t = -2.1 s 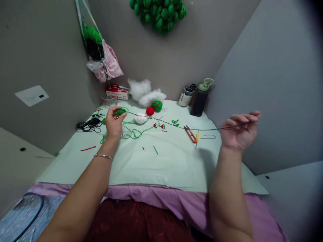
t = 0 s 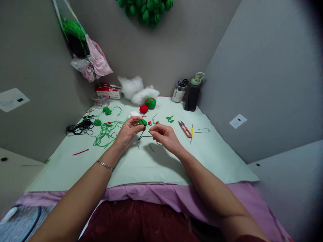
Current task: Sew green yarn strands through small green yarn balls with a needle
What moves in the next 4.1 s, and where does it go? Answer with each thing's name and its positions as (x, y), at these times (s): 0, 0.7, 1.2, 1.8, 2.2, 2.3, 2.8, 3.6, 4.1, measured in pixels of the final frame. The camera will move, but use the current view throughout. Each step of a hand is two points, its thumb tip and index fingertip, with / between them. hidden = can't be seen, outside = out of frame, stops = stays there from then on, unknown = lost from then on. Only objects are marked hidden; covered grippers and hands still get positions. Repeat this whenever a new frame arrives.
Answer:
small green yarn ball: (143, 122) (145, 125) (145, 125) (146, 125) (148, 131) (148, 131) (140, 125) (144, 129) (146, 130)
metal sewing needle: (148, 129) (148, 129) (148, 129) (149, 130) (151, 129) (152, 128) (217, 113) (175, 110) (193, 103)
dark yarn strand: (146, 136) (145, 136) (144, 137) (144, 140) (147, 145) (147, 145) (178, 120) (166, 127) (176, 121)
left hand: (146, 126)/(142, 120) (147, 128)/(144, 124) (146, 127)/(143, 124) (149, 129)/(144, 124) (153, 135)/(148, 130) (153, 135)/(149, 130) (143, 127)/(143, 121) (147, 129)/(148, 126) (147, 129)/(148, 127)
right hand: (149, 132)/(150, 134) (149, 132)/(149, 133) (150, 133)/(148, 132) (149, 132)/(150, 131) (152, 132)/(152, 133) (153, 129)/(153, 131) (214, 109)/(217, 112) (177, 114)/(178, 116) (197, 106)/(198, 114)

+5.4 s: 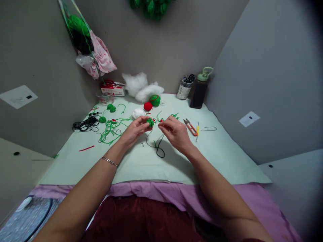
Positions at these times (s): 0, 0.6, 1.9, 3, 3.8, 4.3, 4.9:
metal sewing needle: (157, 124) (157, 126) (154, 127) (156, 130) (205, 105) (177, 114) (197, 104)
dark yarn strand: (158, 149) (159, 148) (158, 148) (159, 148) (175, 121) (167, 132) (179, 118)
left hand: (151, 123)/(151, 120) (151, 124)/(151, 120) (151, 125)/(149, 121) (156, 131)/(153, 126) (153, 128)/(152, 125) stops
right hand: (160, 126)/(158, 128) (160, 128)/(158, 131) (156, 128)/(154, 129) (155, 131)/(159, 129) (211, 99)/(208, 114) (181, 109)/(176, 114) (192, 104)/(191, 109)

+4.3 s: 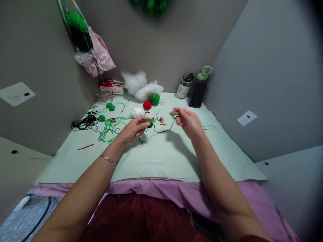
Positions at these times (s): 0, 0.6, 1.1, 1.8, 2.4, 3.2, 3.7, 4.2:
small green yarn ball: (149, 123) (149, 124) (148, 125) (99, 111) (147, 121) (149, 123) stops
metal sewing needle: (176, 112) (196, 103) (205, 101) (241, 109) (165, 118) (157, 124) (157, 125) (155, 126)
dark yarn strand: (167, 130) (178, 117) (178, 111) (171, 113) (162, 129) (159, 128) (159, 128) (164, 134)
left hand: (151, 124)/(152, 121) (151, 125)/(151, 122) (149, 124)/(151, 123) (97, 106)/(100, 106) (146, 117)/(149, 118) (149, 120)/(151, 122) (152, 123)/(150, 123) (152, 127)/(151, 124)
right hand: (180, 108)/(175, 112) (191, 103)/(190, 107) (199, 100)/(195, 106) (247, 111)/(243, 107) (166, 119)/(165, 121) (161, 124)/(159, 128) (162, 126)/(160, 130) (159, 127)/(156, 128)

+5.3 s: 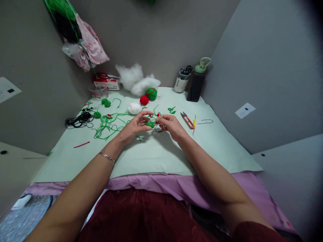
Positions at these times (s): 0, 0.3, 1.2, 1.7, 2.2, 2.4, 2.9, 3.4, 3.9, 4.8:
small green yarn ball: (150, 124) (149, 122) (147, 118) (148, 119) (149, 120) (149, 120) (149, 120) (150, 122) (150, 119) (149, 118)
left hand: (152, 129)/(153, 116) (151, 126)/(151, 119) (149, 122)/(147, 115) (149, 123)/(148, 116) (151, 124)/(149, 118) (150, 125)/(149, 118) (150, 125)/(148, 118) (153, 127)/(150, 118) (152, 124)/(149, 117) (151, 122)/(148, 116)

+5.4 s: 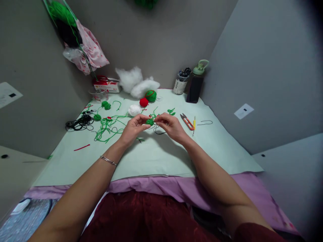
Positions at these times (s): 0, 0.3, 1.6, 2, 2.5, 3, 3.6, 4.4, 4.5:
small green yarn ball: (150, 122) (150, 122) (106, 105) (139, 117) (136, 115) (143, 119) (154, 120) (152, 123) (152, 123)
metal sewing needle: (154, 121) (154, 121) hidden (165, 119) (146, 127) (150, 122) hidden hidden hidden
dark yarn strand: (158, 132) (159, 132) (173, 105) (154, 125) (153, 135) (153, 143) stops
left hand: (151, 126)/(149, 120) (152, 127)/(149, 120) (112, 105)/(103, 105) (143, 119)/(138, 114) (141, 118)/(133, 114) (148, 122)/(138, 118) (142, 115)/(138, 116) (152, 129)/(151, 119) (152, 128)/(152, 119)

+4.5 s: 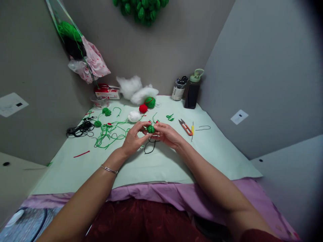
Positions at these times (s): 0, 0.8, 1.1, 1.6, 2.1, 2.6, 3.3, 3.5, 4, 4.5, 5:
small green yarn ball: (151, 129) (144, 125) (141, 121) (140, 120) (146, 124) (146, 123) (147, 126) (146, 127) (148, 129) (142, 126) (146, 126)
metal sewing needle: hidden (163, 116) (145, 132) (144, 132) (148, 130) (148, 129) (148, 130) (148, 131) (151, 127) (203, 108) (159, 130)
dark yarn strand: (150, 149) (161, 136) (154, 149) (149, 146) (156, 148) (156, 148) (154, 146) (153, 146) (153, 148) (170, 120) (153, 134)
left hand: (151, 134)/(151, 125) (146, 129)/(144, 123) (143, 124)/(140, 119) (141, 122)/(139, 119) (147, 127)/(145, 121) (147, 127)/(145, 122) (148, 127)/(145, 124) (149, 128)/(145, 124) (152, 133)/(150, 127) (143, 127)/(143, 122) (148, 129)/(149, 123)
right hand: (153, 126)/(155, 129) (161, 120)/(164, 122) (145, 138)/(149, 139) (150, 147)/(151, 148) (149, 132)/(150, 136) (149, 132)/(150, 136) (148, 130)/(150, 133) (148, 132)/(152, 131) (151, 129)/(152, 130) (203, 103)/(207, 111) (159, 120)/(155, 125)

